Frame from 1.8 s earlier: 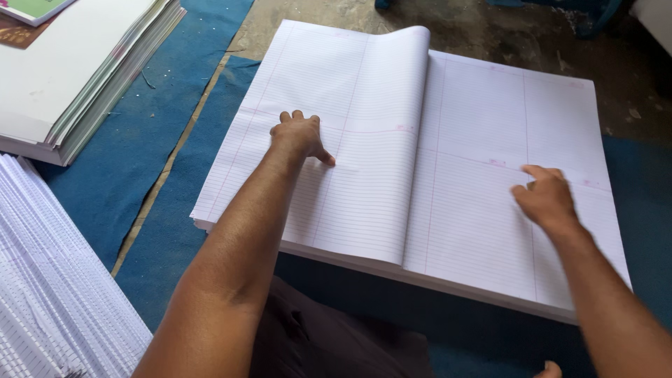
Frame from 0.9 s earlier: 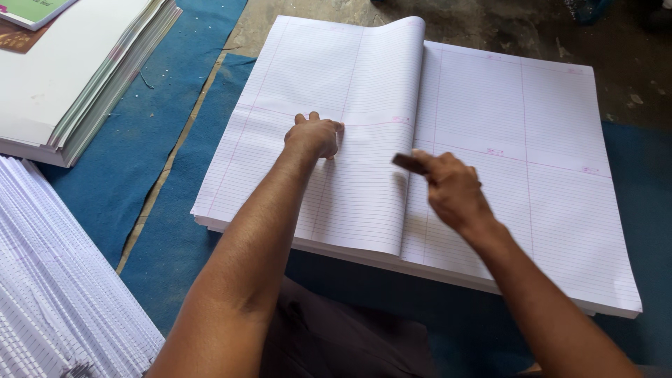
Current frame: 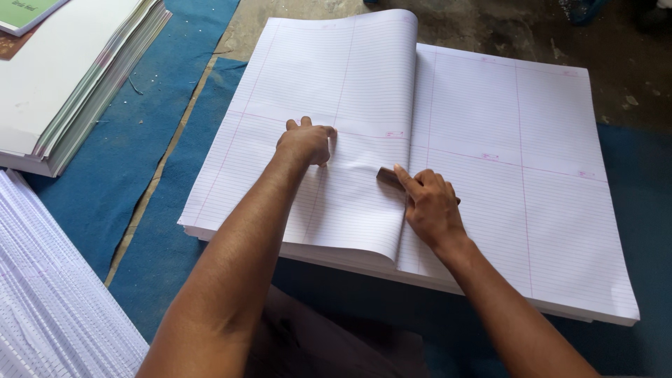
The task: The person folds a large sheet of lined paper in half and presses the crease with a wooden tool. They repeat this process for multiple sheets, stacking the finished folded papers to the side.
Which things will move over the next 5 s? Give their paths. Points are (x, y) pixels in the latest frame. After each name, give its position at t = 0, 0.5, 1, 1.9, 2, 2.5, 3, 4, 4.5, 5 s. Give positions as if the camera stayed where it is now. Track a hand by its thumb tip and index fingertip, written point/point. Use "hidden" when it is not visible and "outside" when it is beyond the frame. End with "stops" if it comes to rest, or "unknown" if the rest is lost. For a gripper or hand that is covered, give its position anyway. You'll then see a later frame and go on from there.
brown wooden creasing tool: (416, 188) (422, 152) (426, 118) (426, 77) (427, 74) (427, 61) (425, 65) (420, 118) (409, 154) (407, 185)
folded lined paper sheets: (313, 133) (313, 136) (315, 140) (314, 144) (315, 143) (318, 144) (317, 147) (315, 141) stops
left hand: (319, 164)/(335, 132) (317, 169)/(335, 129) (318, 171)/(337, 132) (312, 170)/(335, 137) (311, 170)/(335, 138) (304, 163)/(334, 139) (306, 165)/(334, 140) (310, 166)/(335, 135) (320, 171)/(333, 139) (335, 190)/(332, 137)
right hand: (410, 191)/(396, 169) (416, 154)/(405, 132) (422, 122)/(413, 99) (422, 87)/(421, 62) (423, 83)/(422, 58) (426, 72)/(426, 48) (421, 72)/(424, 50) (411, 123)/(408, 101) (403, 159)/(394, 136) (398, 192)/(386, 170)

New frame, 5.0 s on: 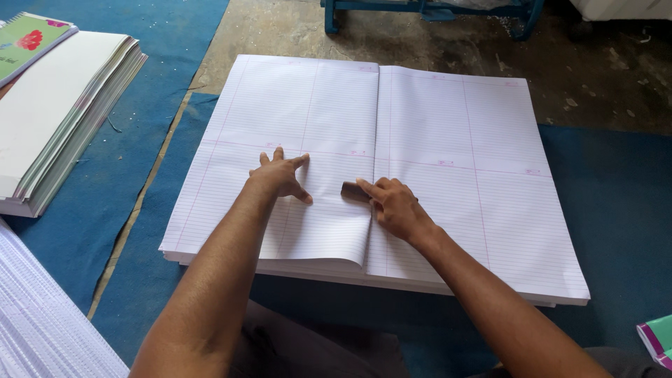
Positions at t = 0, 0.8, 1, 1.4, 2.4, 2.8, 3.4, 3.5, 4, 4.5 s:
brown wooden creasing tool: (378, 196) (385, 253) (387, 263) (393, 261) (501, 203) stops
folded lined paper sheets: (287, 155) (288, 157) (289, 156) (289, 157) (288, 157) (290, 157) (289, 157) (291, 157) (303, 161) (329, 159)
left hand: (312, 205)/(307, 153) (314, 201)/(302, 157) (313, 201)/(302, 157) (314, 204)/(303, 159) (314, 202)/(303, 158) (315, 203)/(303, 158) (316, 204)/(302, 161) (317, 204)/(302, 163) (273, 176)/(260, 166) (248, 177)/(234, 176)
right hand: (372, 203)/(359, 182) (377, 251)/(358, 235) (380, 262)/(358, 246) (383, 258)/(363, 239) (495, 198)/(503, 190) (427, 175)/(439, 166) (371, 176)/(385, 171) (369, 173)/(380, 175) (380, 167)/(381, 175) (412, 164)/(410, 172)

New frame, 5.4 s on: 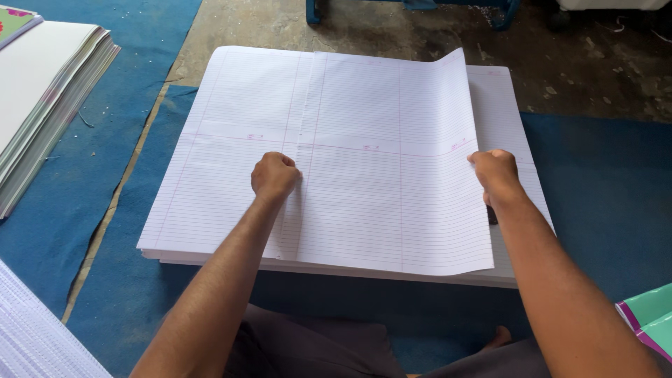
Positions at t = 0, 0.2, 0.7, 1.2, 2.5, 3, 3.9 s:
folded lined paper sheets: (386, 158) (390, 158) (380, 155) (369, 154) (347, 152) stops
left hand: (298, 175)/(294, 172) (303, 176)/(297, 174) (303, 177)/(298, 172) (303, 177)/(300, 172) (312, 170)/(300, 169) (305, 170)/(300, 167) (307, 167)/(299, 173)
right hand: (471, 157)/(472, 165) (458, 153)/(463, 157) (395, 154)/(416, 151) (407, 173)/(403, 152) (352, 176)/(375, 142) (345, 177)/(365, 144) (341, 186)/(358, 153)

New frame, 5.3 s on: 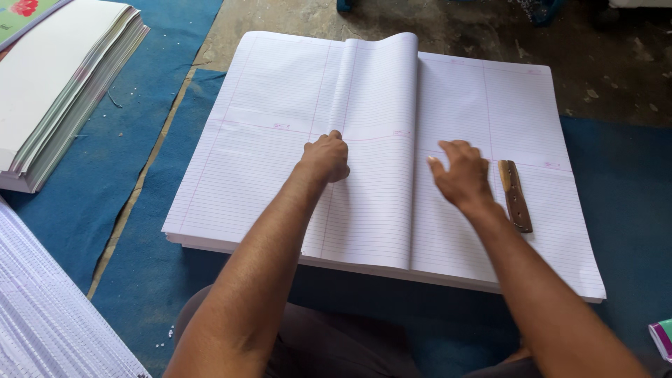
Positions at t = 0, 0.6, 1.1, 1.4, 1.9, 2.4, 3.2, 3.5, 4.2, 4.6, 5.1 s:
brown wooden creasing tool: (514, 195) (513, 196) (468, 175) (423, 186) (417, 203) (419, 178) (421, 125) (420, 103) (419, 69) (418, 55) (418, 60)
left hand: (337, 167)/(338, 163) (363, 195)/(361, 148) (363, 194)/(362, 146) (364, 195)/(363, 146) (362, 197)/(366, 143) (360, 200)/(369, 144) (359, 203)/(365, 149) (360, 202)/(364, 152) (356, 200)/(363, 151) stops
right hand: (431, 160)/(443, 142) (508, 206)/(524, 196) (464, 184)/(461, 171) (428, 194)/(411, 167) (416, 214)/(399, 188) (420, 187)/(404, 165) (422, 135)/(410, 113) (421, 115)/(412, 94) (422, 83)/(418, 61) (422, 72)/(422, 47) (421, 75)/(419, 53)

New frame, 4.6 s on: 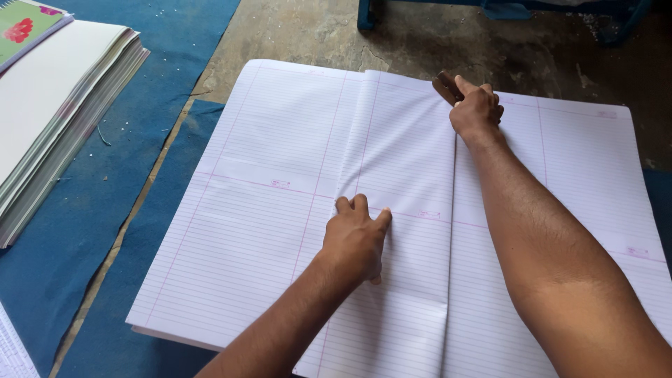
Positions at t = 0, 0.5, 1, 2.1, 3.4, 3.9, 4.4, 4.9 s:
brown wooden creasing tool: (459, 99) (458, 105) (458, 139) (447, 230) (454, 362) (461, 377) (621, 292) outside
left hand: (370, 282)/(384, 212) (372, 282)/(385, 211) (377, 284)/(388, 210) (377, 270)/(378, 215) (385, 265)/(373, 227) (384, 267)/(372, 227) (382, 266)/(371, 227) (393, 265)/(404, 233)
right hand: (460, 109)/(460, 79) (458, 114)/(457, 86) (459, 146)/(451, 117) (453, 241)/(434, 210) (458, 374)/(424, 346) outside/(436, 353) (633, 303)/(619, 258) outside

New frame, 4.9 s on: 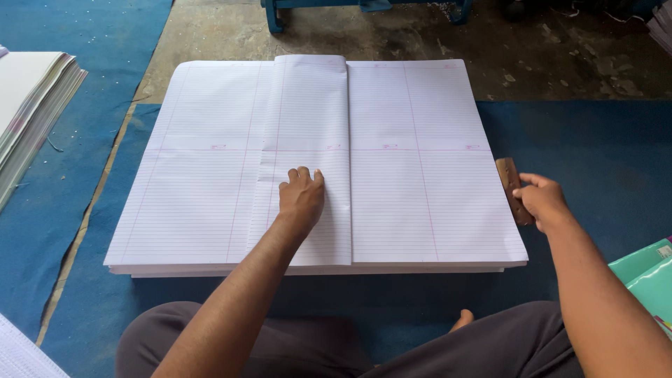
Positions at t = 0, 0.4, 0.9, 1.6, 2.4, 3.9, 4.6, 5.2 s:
folded lined paper sheets: (304, 153) (306, 155) (304, 153) (329, 140) (380, 150) (334, 153) (157, 168) outside
left hand: (309, 195)/(314, 171) (363, 207)/(321, 186) (340, 191)/(325, 166) (344, 152)/(345, 151) (354, 148)/(358, 135) (291, 176)/(284, 163) (100, 210)/(90, 190) outside
right hand: (516, 191)/(518, 176) (518, 217)/(518, 203) (511, 176)/(519, 163) (422, 186)/(425, 170) (415, 177)/(402, 189) (358, 199)/(367, 170) (221, 218)/(234, 170) (18, 267)/(41, 195)

